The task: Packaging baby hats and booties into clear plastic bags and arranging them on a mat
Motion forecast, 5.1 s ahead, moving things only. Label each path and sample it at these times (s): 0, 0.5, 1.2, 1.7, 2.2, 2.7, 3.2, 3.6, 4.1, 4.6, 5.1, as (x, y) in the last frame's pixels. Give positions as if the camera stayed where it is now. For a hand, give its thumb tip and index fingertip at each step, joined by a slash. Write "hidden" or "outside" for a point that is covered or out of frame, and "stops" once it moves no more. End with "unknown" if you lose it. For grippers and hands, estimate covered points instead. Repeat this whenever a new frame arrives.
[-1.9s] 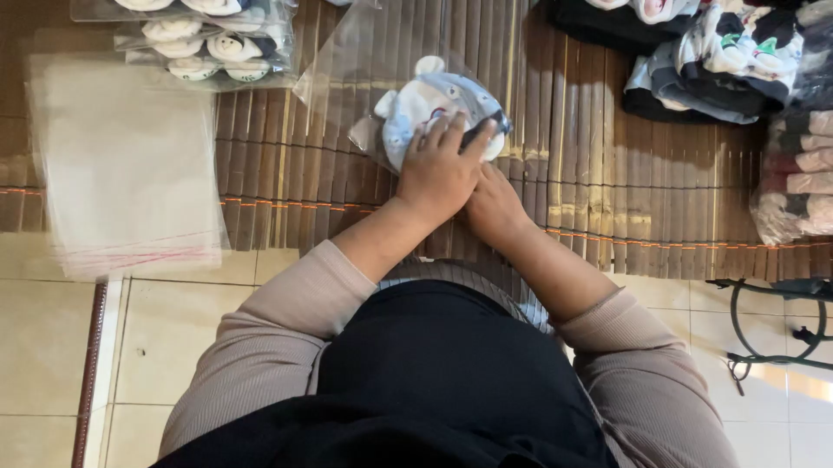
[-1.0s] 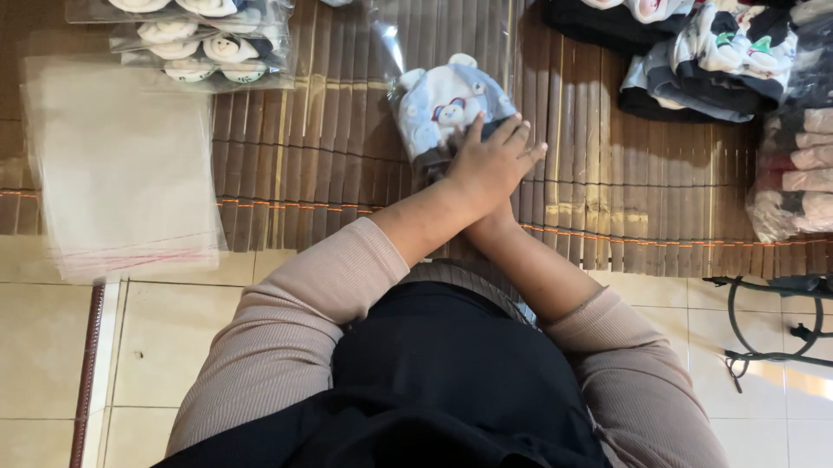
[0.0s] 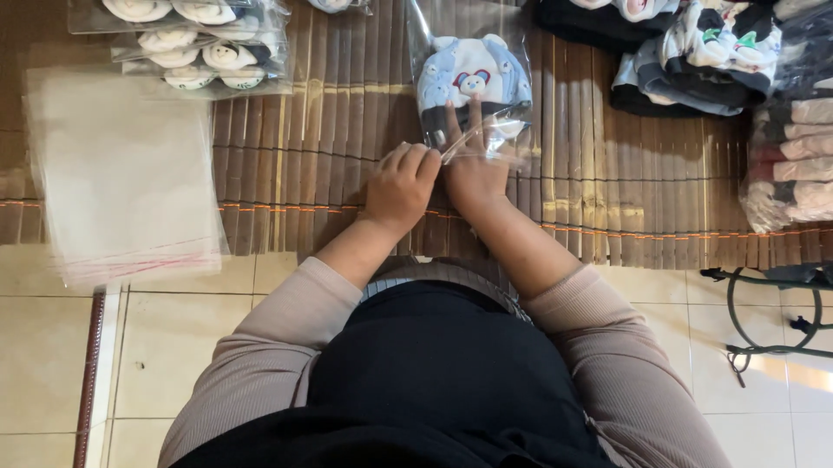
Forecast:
blue baby hat and booties set in clear bag: (472, 86) (456, 72) (451, 69) (454, 68) (449, 76) (451, 79) (453, 90) (457, 92) (456, 95) (457, 96) (457, 107)
left hand: (435, 156)/(434, 156) (446, 166)/(442, 153) (520, 141)/(528, 129) (496, 153)/(512, 130) (412, 159)/(419, 132) (395, 167)/(407, 147) (379, 197)/(397, 162) (444, 119)/(438, 71) (438, 137)/(430, 77) (436, 138)/(428, 82) (455, 136)/(439, 61)
right hand: (446, 144)/(444, 108) (443, 117)/(434, 91) (437, 114)/(457, 89) (451, 129)/(429, 105) (487, 190)/(520, 175) (512, 166)/(517, 156) (493, 215)/(500, 177) (481, 129)/(488, 85) (483, 140)/(493, 88) (484, 141)/(490, 92) (458, 125)/(476, 59)

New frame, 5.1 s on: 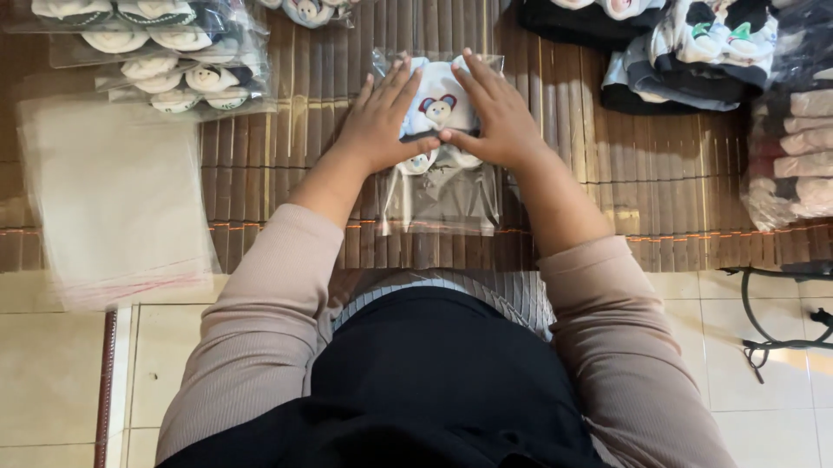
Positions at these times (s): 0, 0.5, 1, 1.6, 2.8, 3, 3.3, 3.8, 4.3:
blue baby hat and booties set in clear bag: (439, 116) (437, 118) (438, 118) (437, 118) (444, 90) (446, 98) (448, 106) stops
left hand: (438, 144)/(418, 70) (433, 154)/(413, 79) (390, 113)/(375, 80) (379, 169)/(366, 154) (380, 138)/(357, 97) (385, 146)/(368, 113) (386, 161)/(370, 129) (388, 158)/(377, 134) (386, 154)/(378, 135)
right hand: (439, 134)/(454, 66) (441, 141)/(455, 80) (482, 111)/(507, 69) (499, 169)/(502, 159) (517, 134)/(525, 125) (511, 150)/(515, 142) (508, 162)/(509, 152) (513, 156)/(514, 149) (521, 153)/(523, 155)

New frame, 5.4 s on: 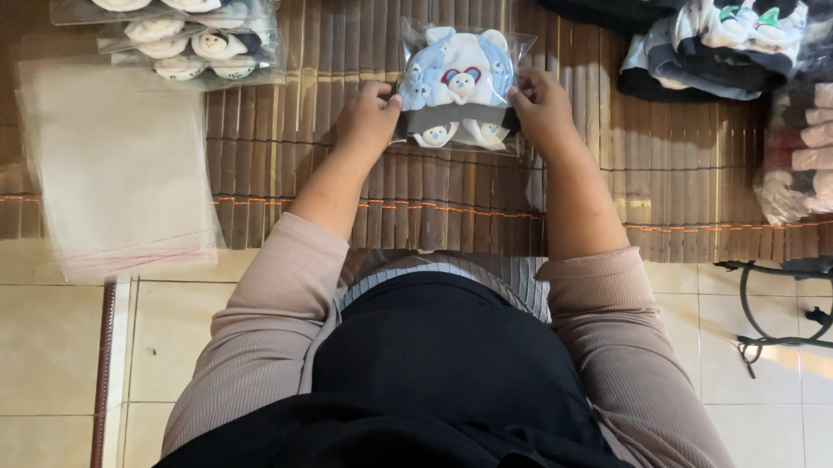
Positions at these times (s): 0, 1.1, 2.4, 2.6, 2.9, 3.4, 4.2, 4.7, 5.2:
blue baby hat and booties set in clear bag: (459, 88) (452, 102) (452, 106) (450, 107) (452, 108) (453, 108) (451, 110) (449, 117) (450, 119)
left hand: (395, 100)/(387, 91) (458, 129)/(430, 50) (455, 140)/(425, 67) (454, 140)/(424, 68) (456, 141)/(424, 67) (442, 163)/(415, 68) (441, 164)/(414, 70) (442, 164)/(424, 68) (438, 169)/(423, 77)
right hand: (513, 91)/(517, 77) (451, 114)/(468, 56) (454, 129)/(469, 70) (453, 129)/(468, 71) (455, 131)/(466, 71) (467, 144)/(478, 68) (466, 146)/(476, 71) (460, 165)/(471, 82) (458, 175)/(465, 95)

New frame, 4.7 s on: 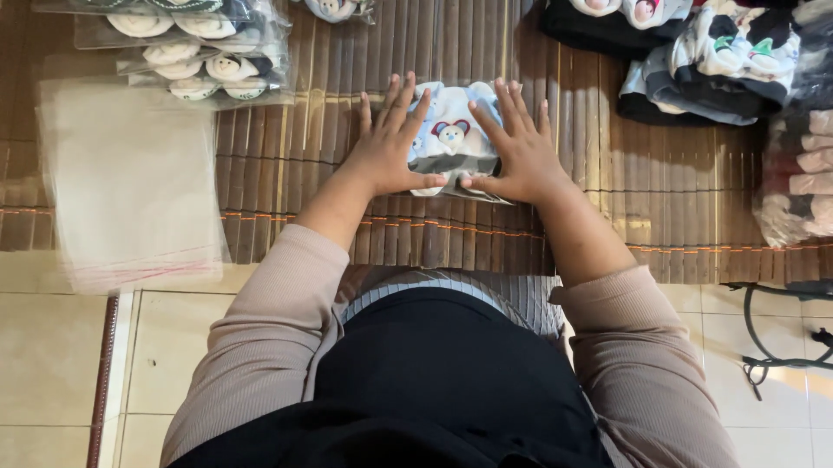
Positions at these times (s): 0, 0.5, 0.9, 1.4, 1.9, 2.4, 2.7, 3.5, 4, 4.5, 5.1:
blue baby hat and booties set in clear bag: (450, 138) (452, 140) (453, 144) (453, 144) (448, 149) (447, 150) (445, 149) (453, 154) (451, 159) (455, 150) (449, 138)
left hand: (444, 183)/(428, 91) (440, 188)/(426, 99) (412, 150)/(406, 101) (407, 189)/(393, 144) (421, 211)/(430, 189) (419, 211)/(427, 191) (413, 201)/(427, 178) (394, 146)/(374, 147) (400, 145)/(375, 136) (413, 139)/(396, 111) (401, 121)/(396, 92)
right hand: (461, 185)/(473, 105) (459, 194)/(467, 117) (478, 181)/(493, 120) (495, 186)/(511, 134) (519, 93)/(526, 94) (500, 94)/(510, 106) (507, 93)/(524, 77) (480, 192)/(505, 150) (478, 197)/(500, 155) (480, 193)/(504, 153) (488, 156)/(496, 140)

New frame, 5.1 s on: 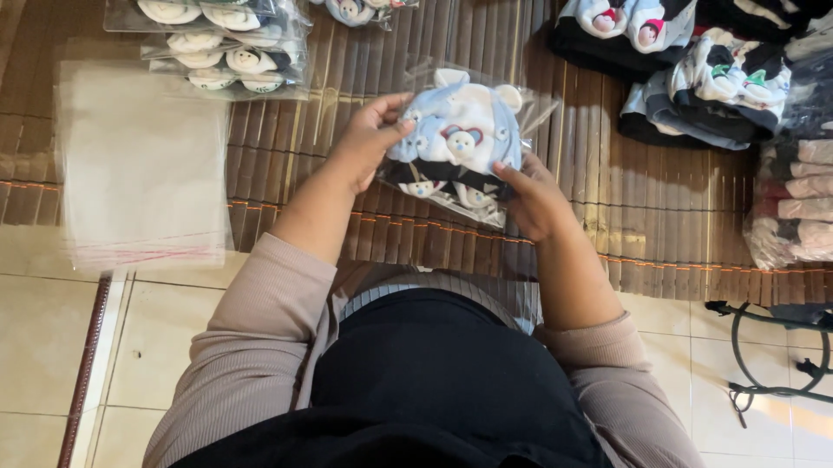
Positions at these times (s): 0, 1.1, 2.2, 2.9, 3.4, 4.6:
blue baby hat and booties set in clear bag: (458, 143) (380, 79) (369, 73) (368, 59) (368, 59) (370, 49)
left hand: (414, 123)/(411, 95) (416, 129)/(401, 81) (394, 178)/(387, 129) (391, 152)/(376, 109) (394, 134)/(375, 94) (426, 60)/(408, 9)
right hand: (496, 162)/(504, 148) (467, 178)/(466, 151) (504, 144)/(501, 128) outside outside outside

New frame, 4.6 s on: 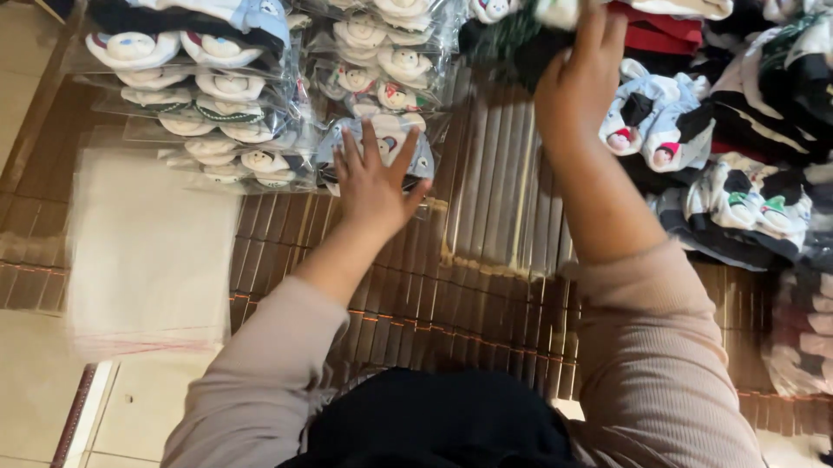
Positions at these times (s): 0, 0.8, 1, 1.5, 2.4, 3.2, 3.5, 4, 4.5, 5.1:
green and white bunny baby hat: (536, 39) (527, 244) (526, 251) (522, 257) (490, 290) stops
green and white bunny bootie: hidden (526, 251) (515, 263) (509, 271) (471, 307) (413, 276) stops
green and white bunny bootie: hidden (564, 223) (564, 236) (559, 246) (524, 299) (570, 290) (569, 298) stops
left hand: (432, 175)/(416, 125) (440, 136)/(419, 83) (440, 134)/(419, 82) (439, 165)/(423, 115) (459, 322)/(472, 297) (397, 295)/(411, 284) (426, 296)/(434, 287) (461, 328)/(476, 303) (460, 327)/(475, 302) (471, 338)/(481, 306)
right hand: (571, 65)/outside (549, 281)/(543, 244) (531, 287)/(529, 261) (521, 286)/(519, 264) (512, 324)/(503, 301) (570, 313)/(557, 298) (565, 304)/(555, 291) (512, 224)/(512, 223) (476, 257)/(473, 245) (539, 284)/(562, 239)

